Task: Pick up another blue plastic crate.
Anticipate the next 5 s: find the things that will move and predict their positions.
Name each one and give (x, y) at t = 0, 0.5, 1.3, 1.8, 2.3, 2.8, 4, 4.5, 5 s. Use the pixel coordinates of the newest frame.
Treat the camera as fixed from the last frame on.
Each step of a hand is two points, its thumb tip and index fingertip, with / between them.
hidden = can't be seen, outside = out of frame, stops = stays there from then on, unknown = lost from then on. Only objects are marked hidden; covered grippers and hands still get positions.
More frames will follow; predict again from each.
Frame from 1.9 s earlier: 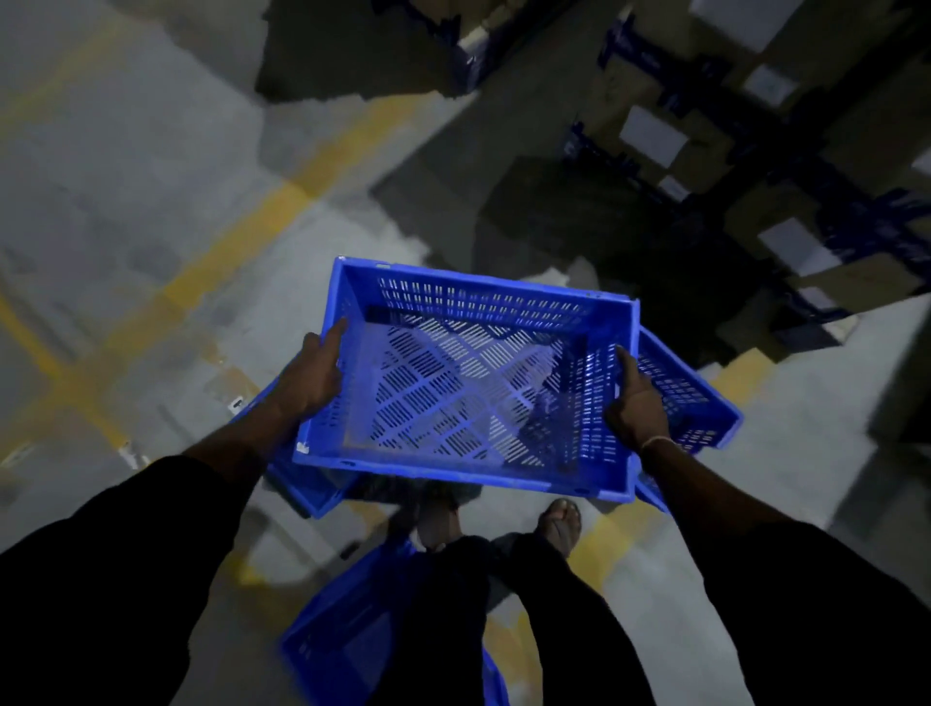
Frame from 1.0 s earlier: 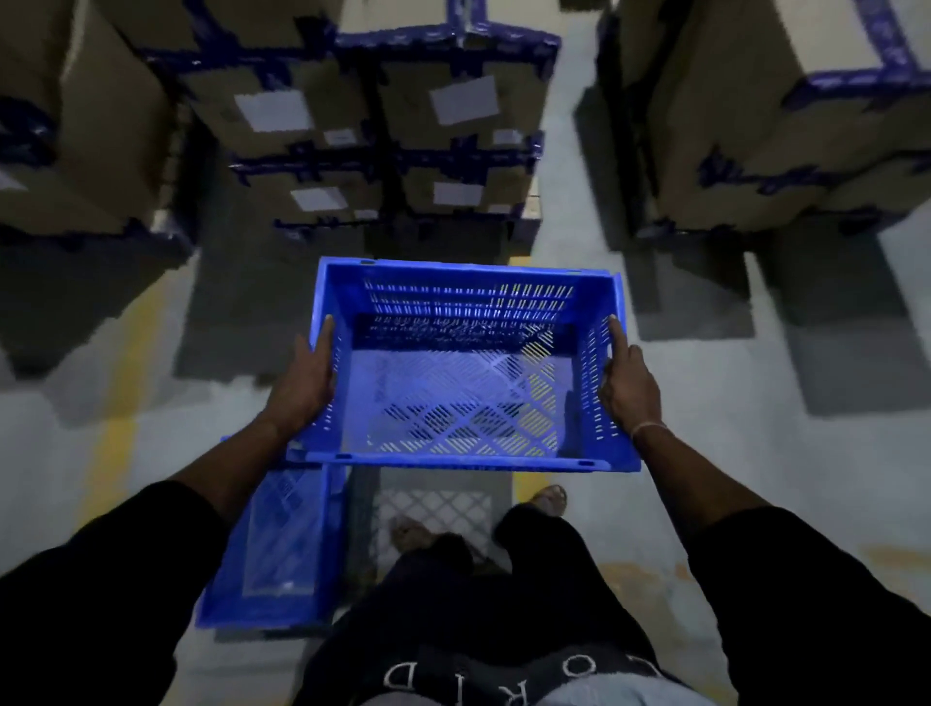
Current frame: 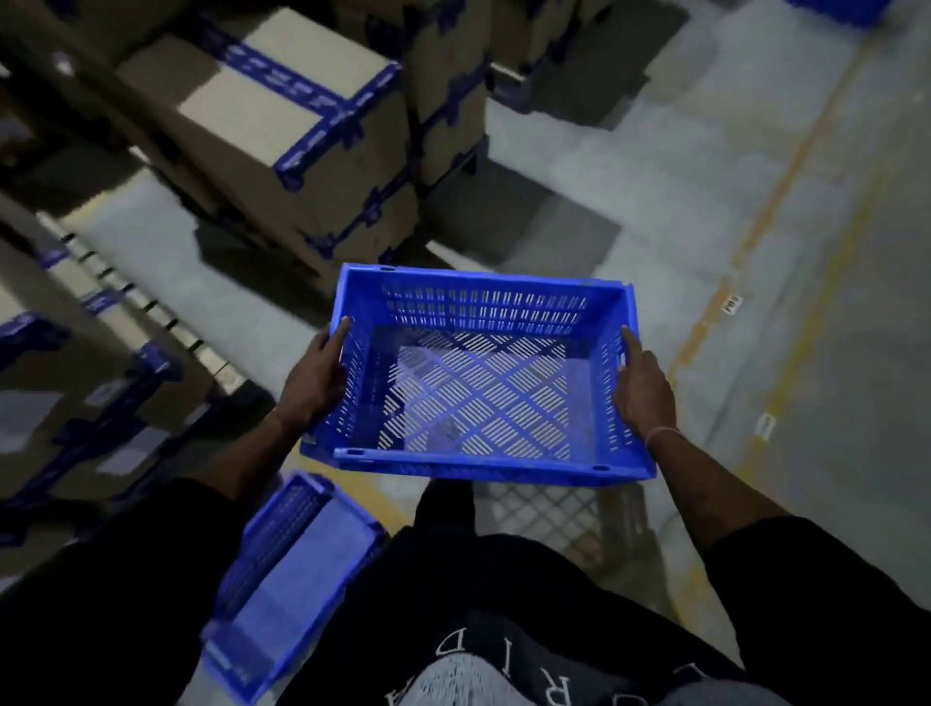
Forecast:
blue plastic crate with lattice bottom: (483, 378) (555, 256) (726, 126) (773, 43) outside outside outside outside outside
left hand: (340, 380)/(347, 321) (446, 206)/(461, 170) (647, 64)/(657, 42) outside outside outside outside outside outside
right hand: (623, 370)/(629, 330) (684, 279)/(700, 247) (850, 143)/(867, 119) (887, 54)/(902, 35) outside outside outside outside outside

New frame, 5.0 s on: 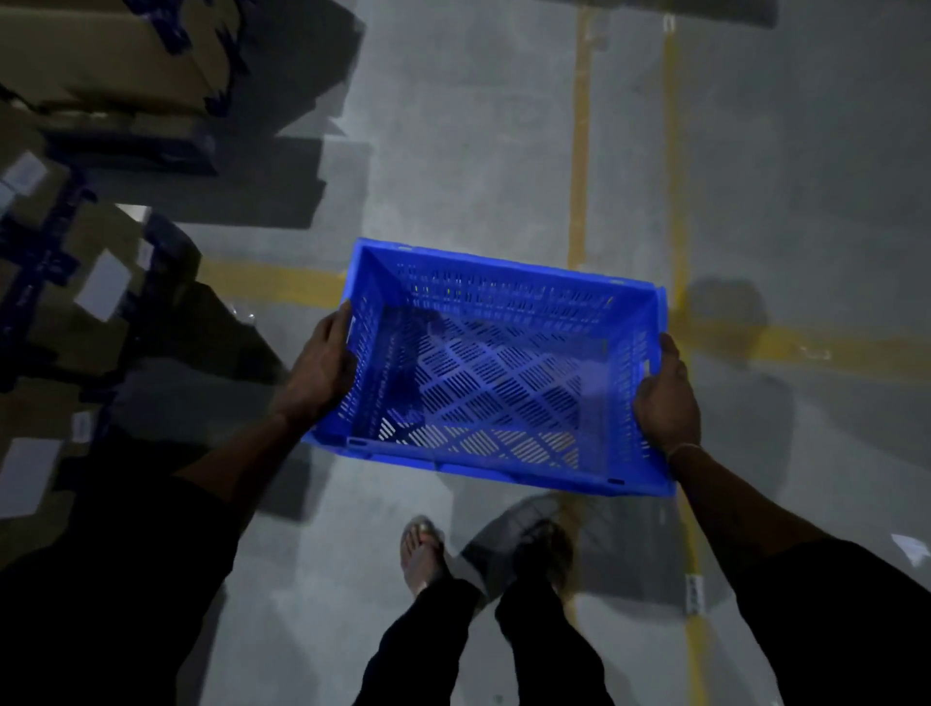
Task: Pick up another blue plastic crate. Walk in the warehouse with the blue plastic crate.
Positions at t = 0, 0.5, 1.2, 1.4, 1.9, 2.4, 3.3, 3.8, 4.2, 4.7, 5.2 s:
blue plastic crate with lattice bottom: (499, 371) (505, 314) (507, 311) (508, 312) (506, 308) (499, 342) (499, 342) (499, 342) (499, 342) hidden hidden
left hand: (354, 354)/(348, 302) (379, 288)/(379, 271) (385, 315)/(368, 265) (399, 335)/(366, 281) (409, 340)/(374, 285) (407, 363)/(371, 287) (298, 647)/(125, 609) outside outside unknown
right hand: (648, 377)/(668, 337) (632, 322)/(650, 278) (634, 336)/(651, 280) (629, 343)/(652, 294) (634, 347)/(651, 295) (591, 345)/(632, 295) (461, 392)/(453, 264) outside/(139, 614) outside unknown

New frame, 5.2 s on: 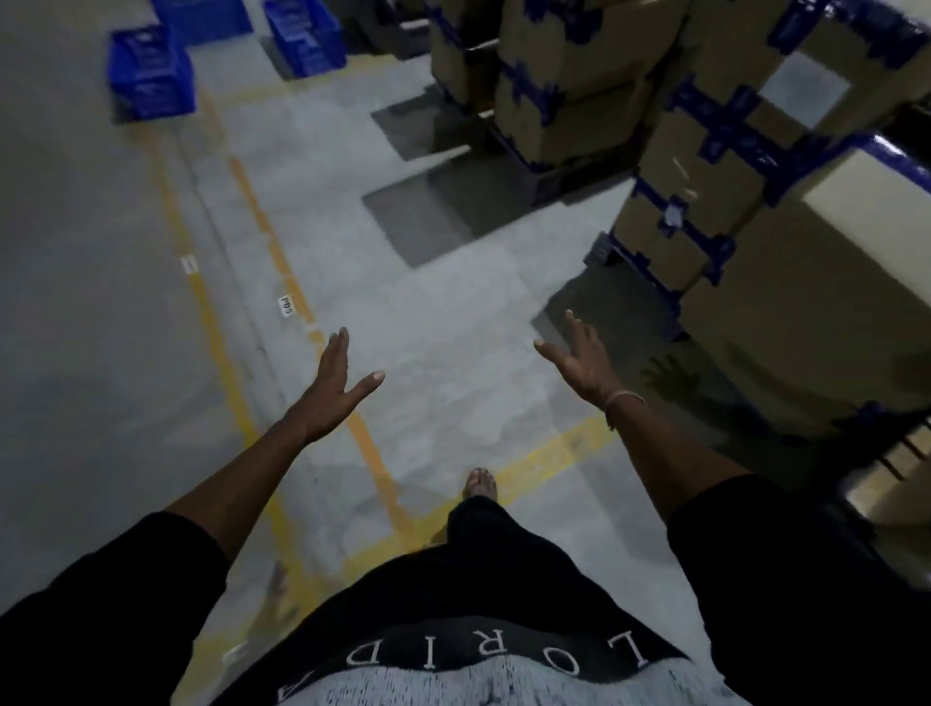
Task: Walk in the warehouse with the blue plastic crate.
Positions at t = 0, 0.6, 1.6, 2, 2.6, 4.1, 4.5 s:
left hand: (382, 374)/(345, 326) (323, 192)/(287, 177) (186, 6)/(167, 5) outside outside outside outside
right hand: (537, 342)/(567, 315) (436, 156)/(459, 140) outside outside outside outside outside

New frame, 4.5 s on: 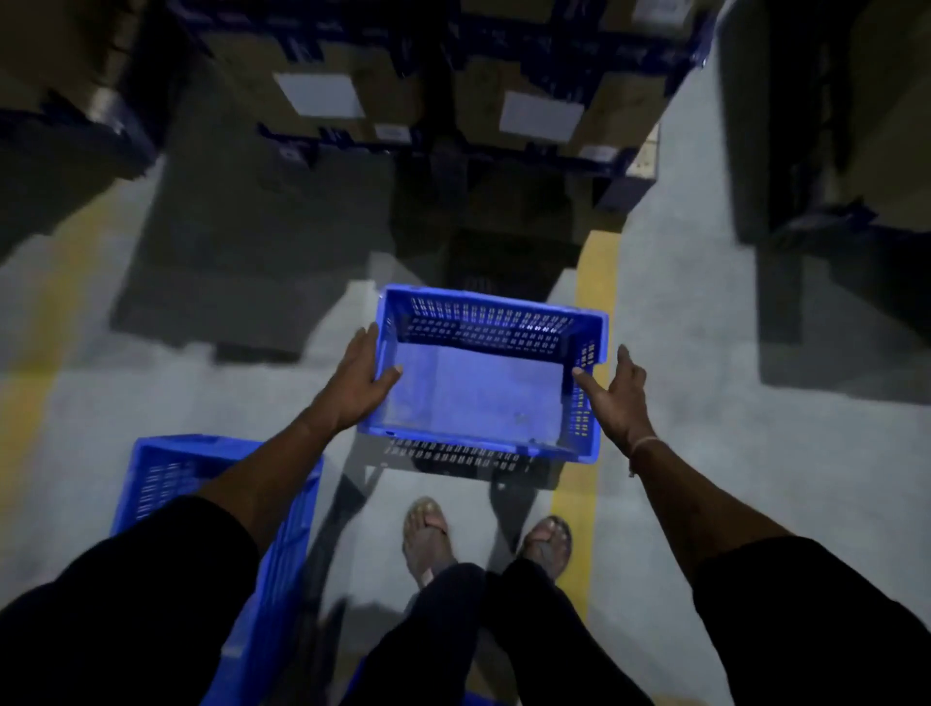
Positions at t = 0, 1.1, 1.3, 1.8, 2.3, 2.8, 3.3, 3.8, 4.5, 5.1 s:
blue plastic crate with solid bottom: (486, 374) (488, 374) (498, 368) (583, 362) (921, 545) outside outside outside outside outside
left hand: (396, 368)/(371, 327) (403, 351)/(386, 303) (403, 335)/(392, 282) (418, 274)/(460, 157) (686, 333)/(849, 147) outside outside outside outside unknown
right hand: (576, 370)/(621, 349) (565, 370)/(623, 336) (588, 372)/(655, 330) (762, 428)/outside outside outside outside outside unknown

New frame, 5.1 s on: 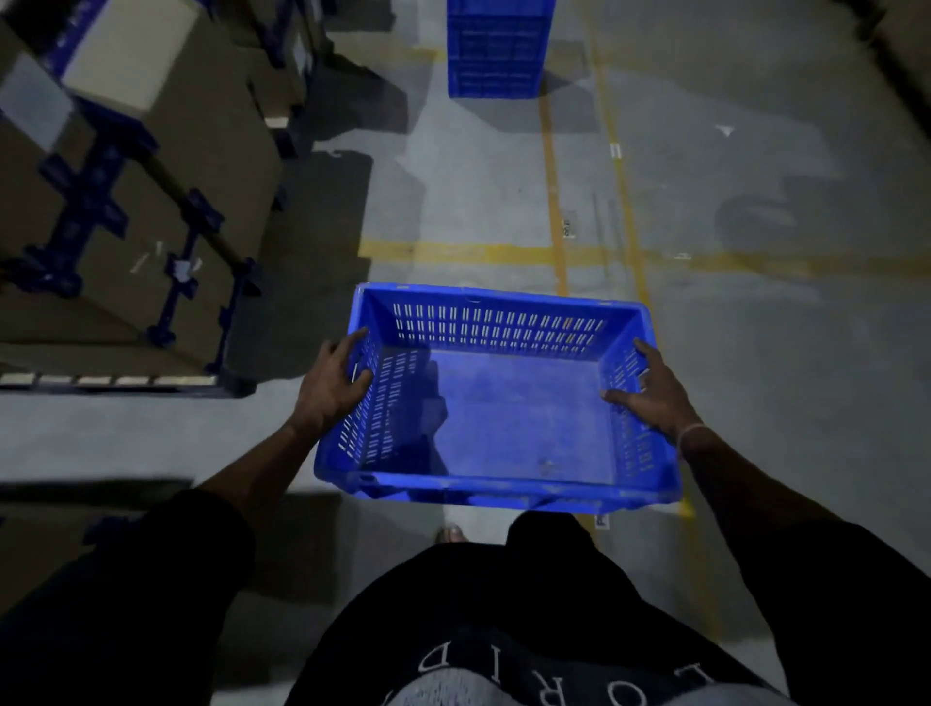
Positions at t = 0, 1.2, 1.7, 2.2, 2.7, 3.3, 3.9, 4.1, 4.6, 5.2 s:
blue plastic crate with solid bottom: (498, 400) (505, 65) outside outside outside outside outside outside stops
left hand: (375, 371)/(362, 328) (430, 27)/(416, 5) outside outside outside outside outside outside outside outside
right hand: (601, 395)/(632, 343) (571, 53)/(591, 26) outside outside outside outside outside stops

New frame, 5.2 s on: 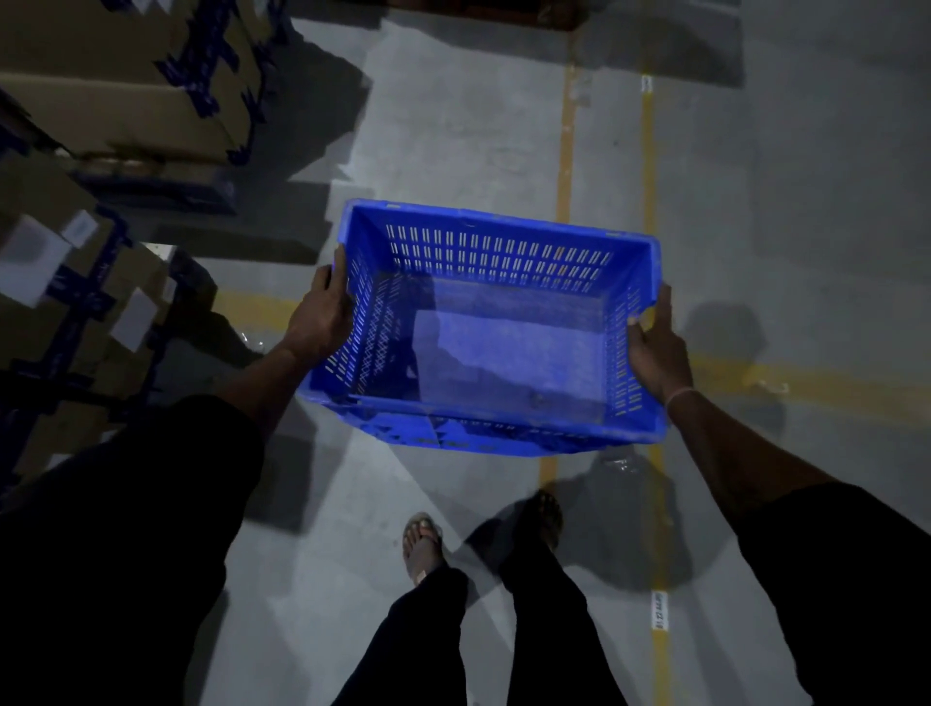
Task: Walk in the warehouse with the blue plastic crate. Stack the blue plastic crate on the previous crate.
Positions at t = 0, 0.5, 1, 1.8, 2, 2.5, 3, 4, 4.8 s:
left hand: (364, 305)/(341, 246) (359, 333)/(338, 275) (378, 335)/(338, 276) (390, 368)/(345, 316) (394, 391)/(332, 343) (377, 518)/(283, 495) outside outside unknown
right hand: (634, 322)/(671, 287) (636, 357)/(664, 304) (633, 377)/(658, 324) (581, 377)/(628, 335) (567, 377)/(601, 326) (491, 367)/(495, 296) (344, 586)/(311, 486) outside unknown

